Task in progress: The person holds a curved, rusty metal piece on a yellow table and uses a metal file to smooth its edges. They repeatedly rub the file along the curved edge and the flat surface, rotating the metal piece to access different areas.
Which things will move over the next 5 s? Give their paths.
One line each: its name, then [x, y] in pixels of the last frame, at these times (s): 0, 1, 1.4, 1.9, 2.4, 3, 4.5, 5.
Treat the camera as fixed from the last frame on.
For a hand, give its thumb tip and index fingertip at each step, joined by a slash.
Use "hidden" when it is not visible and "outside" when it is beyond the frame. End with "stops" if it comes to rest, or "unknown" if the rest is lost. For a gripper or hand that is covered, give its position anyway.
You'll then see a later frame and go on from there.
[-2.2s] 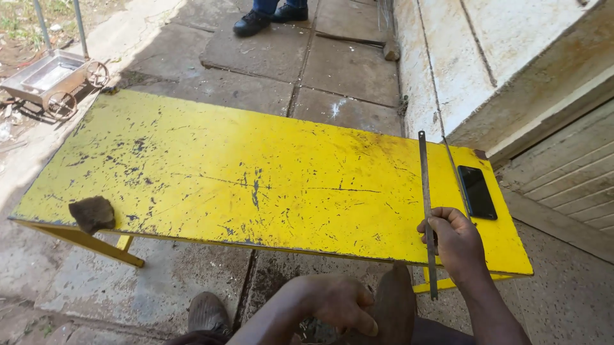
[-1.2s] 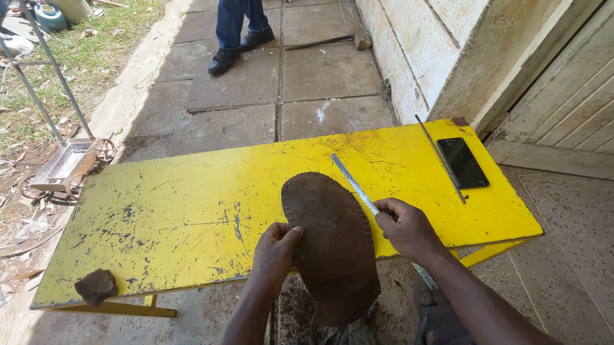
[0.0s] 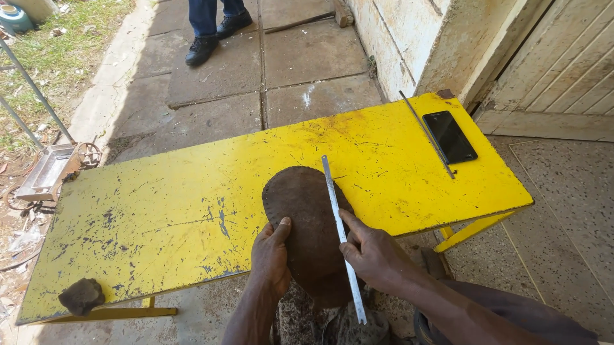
curved brown piece with perforated edges: [312, 235] [309, 233] [314, 240] [318, 231] [324, 231] [323, 233] [330, 224] [327, 222]
flat metal hacksaw blade: [342, 237] [344, 233] [347, 235] [348, 241] [339, 257] [338, 241] [328, 236] [324, 259]
left hand: [286, 217]/[292, 211] [302, 218]/[303, 216] [303, 223]/[310, 221] [303, 220]/[314, 219] [305, 219]/[314, 220] [308, 218]/[317, 219] [284, 209]/[317, 212] [282, 208]/[318, 212]
right hand: [344, 243]/[344, 205] [345, 240]/[346, 203] [344, 237]/[346, 203] [347, 247]/[350, 212] [340, 266]/[341, 226] [339, 261]/[338, 221] [330, 267]/[330, 227] [327, 280]/[327, 237]

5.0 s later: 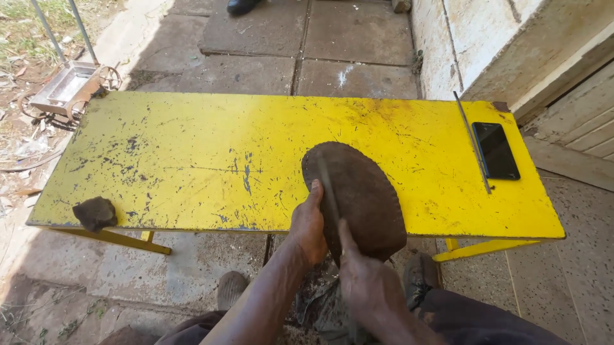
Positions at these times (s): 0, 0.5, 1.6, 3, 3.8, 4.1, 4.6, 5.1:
flat metal hacksaw blade: [342, 240] [340, 242] [343, 240] [359, 226] [353, 245] [349, 249] [352, 220] [346, 237]
right hand: [341, 260]/[349, 219] [338, 273]/[345, 227] [347, 259]/[349, 217] [357, 250]/[363, 211] [353, 270]/[360, 228] [347, 273]/[356, 228] [348, 255]/[356, 213] [349, 259]/[357, 217]

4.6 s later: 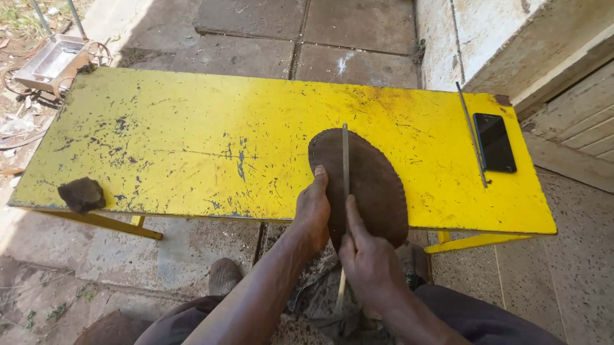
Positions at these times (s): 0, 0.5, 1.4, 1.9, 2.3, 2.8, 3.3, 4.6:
curved brown piece with perforated edges: [361, 193] [357, 196] stops
flat metal hacksaw blade: [346, 213] [340, 230] [383, 206] [363, 228] [372, 218] [353, 241] [373, 213] [397, 196]
left hand: [316, 168]/[346, 189] [316, 170]/[343, 188] [317, 166]/[334, 181] [331, 170]/[346, 182] [330, 169]/[349, 180] [326, 167]/[346, 179] [323, 165]/[342, 177] [321, 164]/[336, 177]
right hand: [341, 248]/[351, 205] [342, 252]/[351, 209] [384, 230]/[388, 192] [364, 253]/[370, 216] [370, 248]/[377, 212] [357, 265]/[362, 228] [366, 251]/[377, 213] [383, 245]/[397, 208]

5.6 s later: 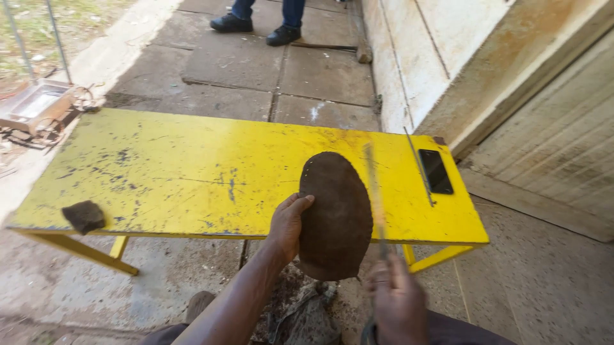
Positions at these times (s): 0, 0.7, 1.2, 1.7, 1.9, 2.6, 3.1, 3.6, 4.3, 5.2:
curved brown piece with perforated edges: [335, 217] [325, 214] [321, 221] [325, 219] [324, 219] [325, 217] [323, 218] [319, 220] [335, 226] [363, 225]
flat metal hacksaw blade: [379, 217] [368, 235] [433, 260] [349, 237] [433, 247] [346, 242] [416, 225] [344, 248] [376, 202] [442, 183]
left hand: [315, 197]/[318, 197] [309, 195]/[305, 205] [307, 196]/[304, 206] [307, 196]/[308, 203] [308, 197]/[309, 202] [306, 195]/[305, 203] [302, 194]/[302, 202] [301, 192]/[301, 201] [308, 188]/[308, 192] [337, 204]/[350, 210]
right hand: [385, 263]/[379, 256] [371, 264]/[356, 269] [371, 272]/[359, 286] [344, 276]/[336, 297] [361, 268]/[352, 290] [347, 276]/[339, 290] [383, 254]/[367, 259] [340, 281]/[329, 288] [373, 246]/[366, 256] [409, 222]/[400, 231]

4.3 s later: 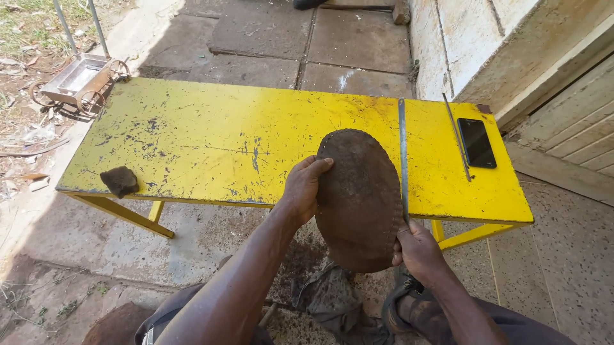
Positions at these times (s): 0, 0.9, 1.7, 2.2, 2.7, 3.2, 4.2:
curved brown piece with perforated edges: [359, 199] [389, 199] [360, 193] [356, 200] [350, 180] [342, 177] [346, 176]
flat metal hacksaw blade: [404, 175] [481, 155] [413, 165] [394, 173] [498, 160] [361, 196] [444, 191]
left hand: [331, 159]/[331, 164] [361, 176]/[375, 183] [328, 159]/[333, 182] [336, 157]/[350, 165] [319, 144]/[342, 146] [318, 149]/[331, 152] [309, 147]/[321, 145]
right hand: [399, 221]/[390, 232] [440, 198]/[429, 206] [406, 208]/[397, 205] [388, 211]/[384, 219] [416, 221]/[401, 217] [356, 246]/[346, 263] [385, 232]/[366, 235]

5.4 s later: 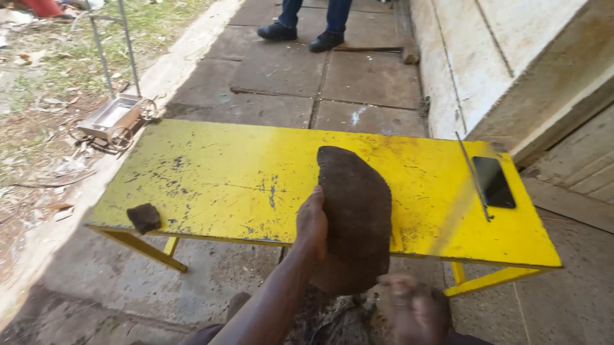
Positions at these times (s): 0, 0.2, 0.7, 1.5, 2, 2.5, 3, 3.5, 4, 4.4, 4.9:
curved brown piece with perforated edges: [355, 219] [357, 217] [359, 219] [359, 232] [397, 219] [355, 196] [352, 197] [350, 197] [329, 197] [296, 174] [275, 168]
flat metal hacksaw blade: [453, 220] [369, 233] [390, 239] [405, 206] [483, 187] [409, 223] [377, 250] [462, 184] [466, 188] [456, 204] [435, 190]
left hand: [317, 185]/[327, 191] [323, 186]/[339, 198] [335, 194]/[342, 202] [326, 186]/[335, 190] [385, 242]/[393, 244] [334, 185]/[346, 186] [334, 186]/[342, 187] [328, 182]/[334, 181] [300, 174]/[309, 177] [253, 154]/[259, 160] [220, 153]/[235, 151]
right hand: [389, 282]/[373, 287] [371, 283]/[358, 294] [394, 281]/[377, 284] [404, 258]/[392, 260] [447, 231]/[435, 251] [403, 275]/[390, 289] [397, 290]/[397, 290] [455, 252]/[434, 251] [466, 244]/[455, 230] [471, 236]/[469, 223] [453, 224]/[448, 208]

